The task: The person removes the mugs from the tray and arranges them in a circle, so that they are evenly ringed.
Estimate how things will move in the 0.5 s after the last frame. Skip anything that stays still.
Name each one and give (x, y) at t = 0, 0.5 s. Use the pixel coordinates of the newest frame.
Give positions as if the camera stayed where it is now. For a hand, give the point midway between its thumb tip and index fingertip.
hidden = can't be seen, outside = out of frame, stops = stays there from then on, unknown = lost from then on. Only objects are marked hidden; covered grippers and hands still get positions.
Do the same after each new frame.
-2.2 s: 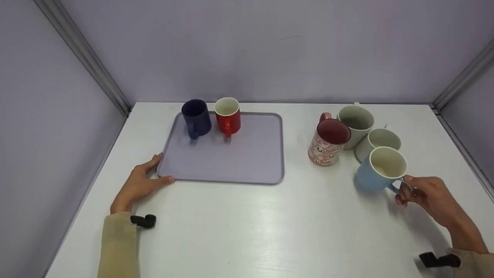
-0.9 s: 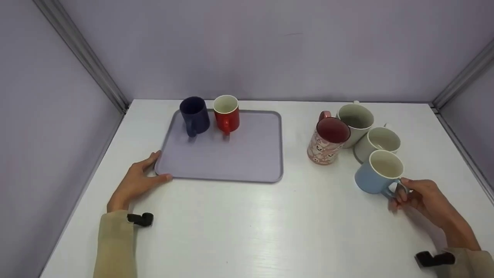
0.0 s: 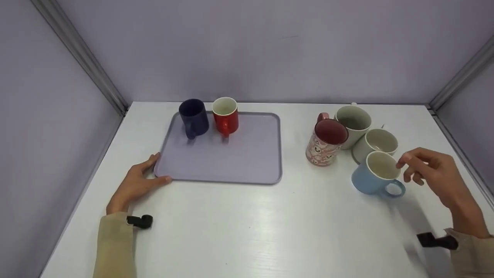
right hand: (399, 160) (324, 138)

